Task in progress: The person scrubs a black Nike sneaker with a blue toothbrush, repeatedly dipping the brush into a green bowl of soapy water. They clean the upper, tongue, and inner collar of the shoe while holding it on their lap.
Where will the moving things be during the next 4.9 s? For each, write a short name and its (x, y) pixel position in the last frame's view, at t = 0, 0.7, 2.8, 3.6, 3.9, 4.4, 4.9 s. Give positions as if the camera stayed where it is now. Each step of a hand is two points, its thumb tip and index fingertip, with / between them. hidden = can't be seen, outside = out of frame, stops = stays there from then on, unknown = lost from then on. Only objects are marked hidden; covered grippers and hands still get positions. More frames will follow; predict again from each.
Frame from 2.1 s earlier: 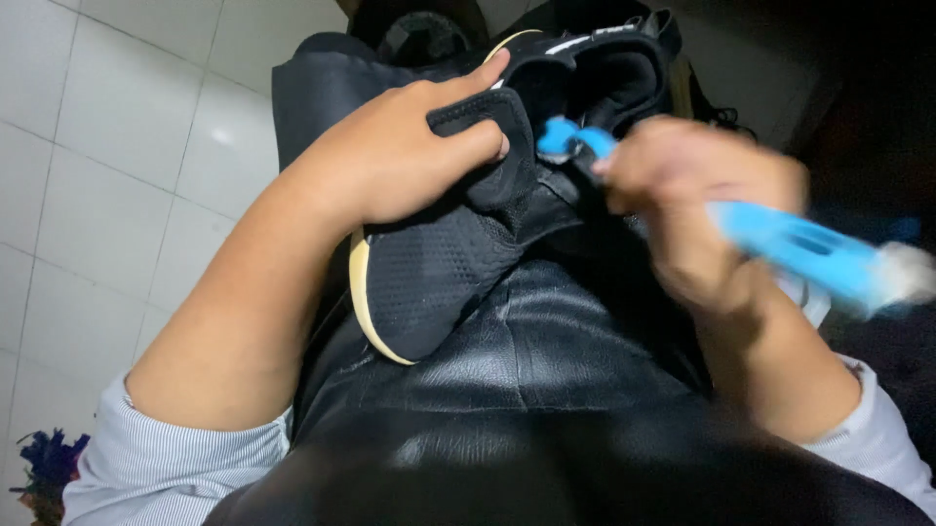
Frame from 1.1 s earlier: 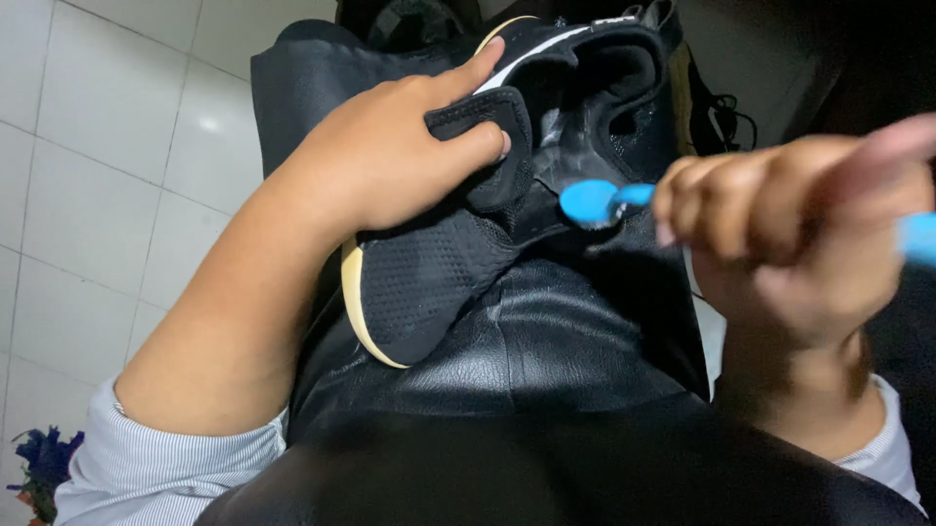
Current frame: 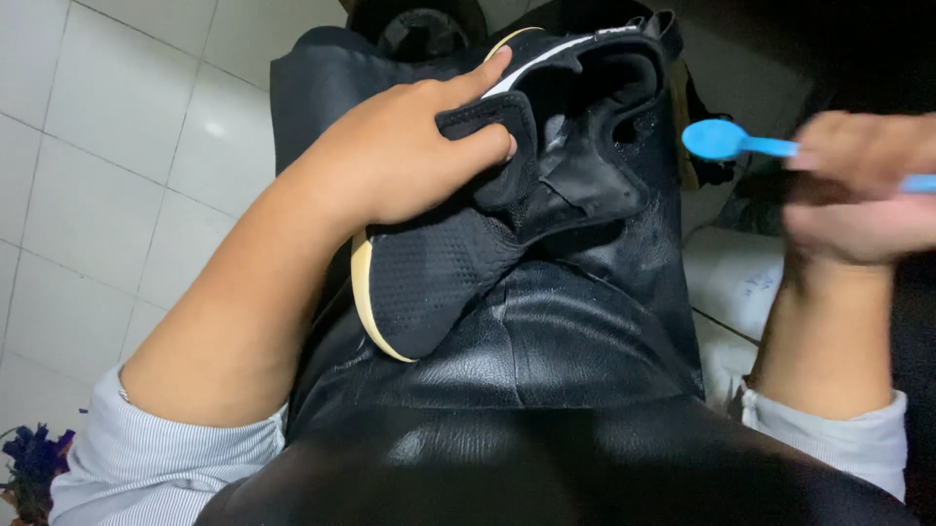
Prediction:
blue long-handled toothbrush: (856, 164) (821, 180) hidden hidden hidden hidden hidden
right hand: (843, 220)/(870, 206) (894, 186)/(854, 217) unknown

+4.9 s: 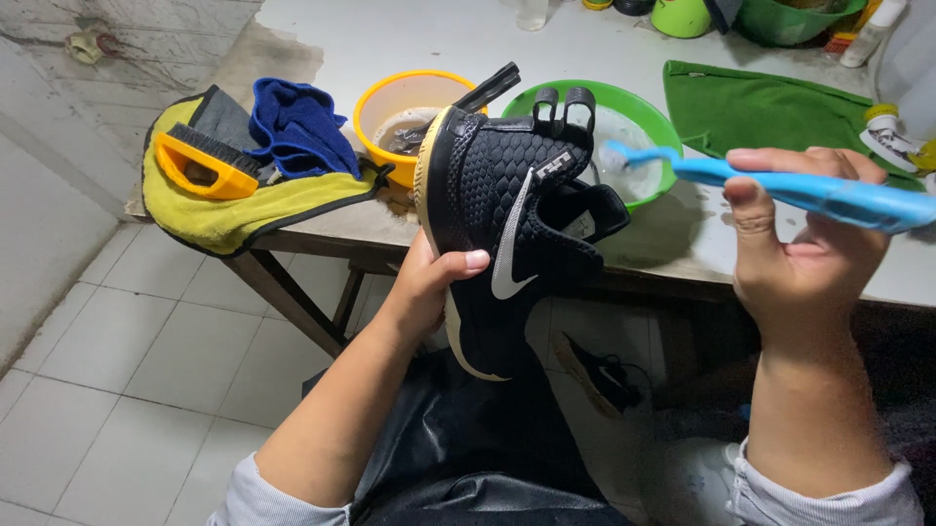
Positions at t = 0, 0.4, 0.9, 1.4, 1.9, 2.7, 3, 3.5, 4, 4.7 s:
black Nike sneaker: (505, 229) (506, 230) (510, 235) (465, 348) (438, 399) (449, 405) (452, 402) (447, 411) (448, 406) (459, 406)
blue long-handled toothbrush: (768, 181) (780, 187) (786, 189) (656, 385) (516, 410) (536, 418) (522, 433) (510, 450) (587, 460) (546, 439)
left hand: (483, 257)/(495, 206) (483, 258)/(495, 204) (487, 262)/(501, 209) (441, 409)/(450, 351) (415, 433)/(422, 390) (425, 445)/(421, 387) (423, 440)/(424, 388) (420, 443)/(423, 379) (420, 446)/(429, 393) (425, 443)/(429, 387)
right hand: (740, 173)/(739, 168) (796, 176)/(787, 175) (818, 182)/(808, 178) (662, 432)/(647, 404) (543, 385)/(558, 427) (559, 464)/(558, 445) (547, 442)/(568, 448) (503, 474)/(521, 475) (623, 503)/(652, 497) (552, 457)/(550, 463)

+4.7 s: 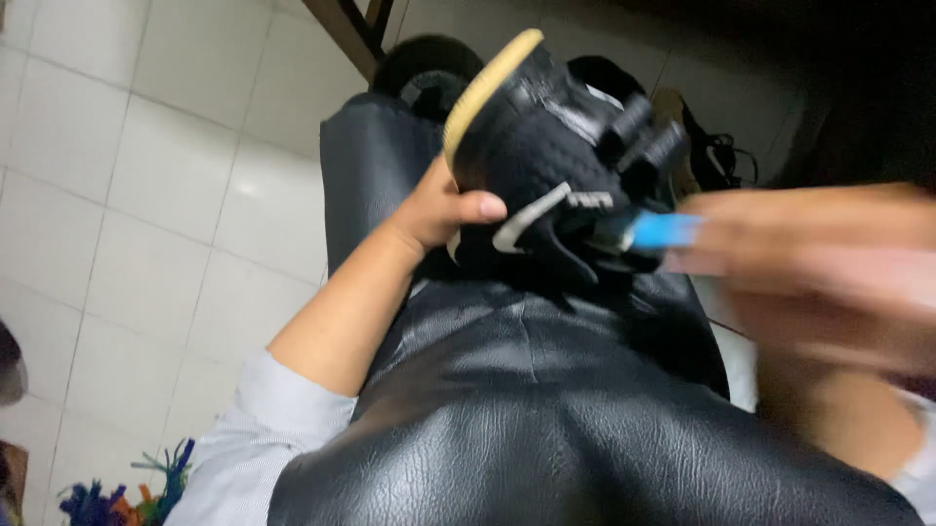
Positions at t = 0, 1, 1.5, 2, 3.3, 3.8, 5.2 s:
black Nike sneaker: (553, 164) (494, 87) (552, 199) (542, 259) outside outside outside
blue long-handled toothbrush: (731, 238) (897, 195) (829, 159) (726, 158) hidden hidden hidden
left hand: (497, 208)/(508, 129) (457, 161)/(462, 67) (464, 229)/(476, 155) (567, 206)/(593, 178) outside outside outside
right hand: (742, 268)/(719, 273) outside (728, 110)/(722, 118) (636, 135)/(642, 172) unknown

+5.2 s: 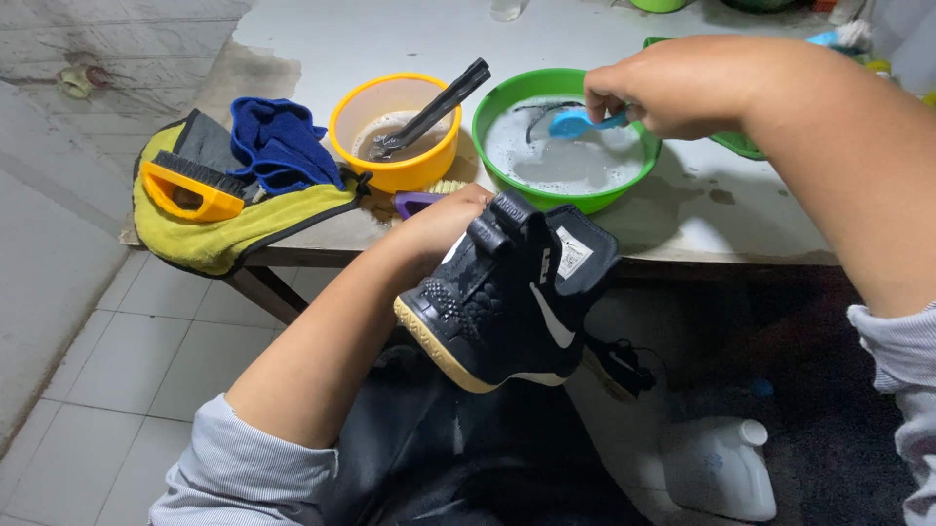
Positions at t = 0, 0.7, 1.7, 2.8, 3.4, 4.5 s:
black Nike sneaker: (509, 297) (506, 321) (446, 495) stops
blue long-handled toothbrush: (709, 80) (692, 117) (551, 400) (581, 369) (566, 352) (529, 383)
left hand: (510, 231)/(508, 245) (537, 245)/(482, 249) (466, 449)/(438, 435) (493, 410)/(453, 416) (475, 395)/(449, 414) (478, 394)/(481, 409)
right hand: (666, 109)/(608, 123) (592, 167)/(606, 160) (469, 472)/(490, 464) (527, 403)/(537, 396) (521, 377)/(531, 372) (470, 460)/(477, 449)

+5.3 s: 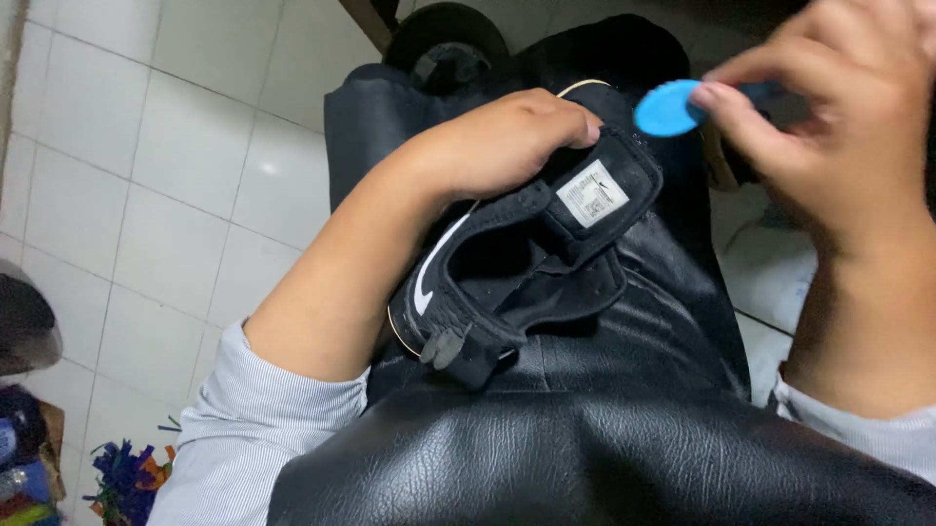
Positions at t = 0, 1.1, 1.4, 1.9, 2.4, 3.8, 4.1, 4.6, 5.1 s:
blue long-handled toothbrush: (819, 76) (834, 139) (826, 71) (760, 88) (828, 69) (752, 109) (749, 123) (799, 83) (747, 122)
left hand: (591, 128)/(554, 144) (590, 142)/(541, 159) (594, 148)/(548, 165) (599, 146)/(563, 181) (598, 145)/(554, 166) (594, 146)/(551, 165) (599, 143)/(549, 162) (609, 142)/(545, 161) (610, 136)/(559, 164)
right hand: (688, 83)/(719, 83) (698, 202)/(704, 206) (707, 103)/(727, 108) (614, 182)/(621, 171) (716, 92)/(736, 97) (590, 189)/(613, 178) (639, 159)/(678, 149) (685, 89)/(728, 89) (600, 209)/(629, 192)

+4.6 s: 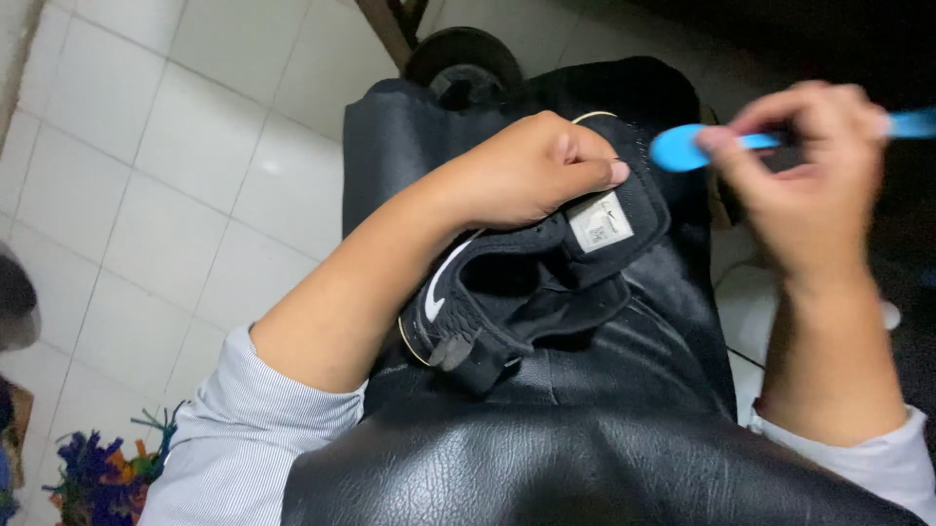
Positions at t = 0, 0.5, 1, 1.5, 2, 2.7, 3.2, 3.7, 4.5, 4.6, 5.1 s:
blue long-handled toothbrush: (804, 136) (755, 167) (819, 143) (752, 153) (840, 124) (804, 145) (828, 128) (753, 172) (791, 129) (799, 145) (725, 135)
left hand: (626, 173)/(566, 185) (627, 168)/(578, 190) (615, 159)/(560, 180) (620, 153)/(564, 170) (614, 167)/(563, 173) (619, 168)/(609, 202) (610, 167)/(602, 202) (612, 167)/(593, 198) (603, 158)/(592, 191) (602, 157)/(592, 188) (594, 163)/(608, 173)
right hand: (698, 131)/(739, 135) (612, 235)/(640, 221) (701, 158)/(748, 157) (606, 243)/(626, 224) (756, 118)/(790, 126) (702, 157)/(733, 163) (691, 149)/(714, 149) (640, 218)/(660, 218) (676, 159)/(700, 157) (674, 163)/(702, 162) (630, 159)/(647, 154)

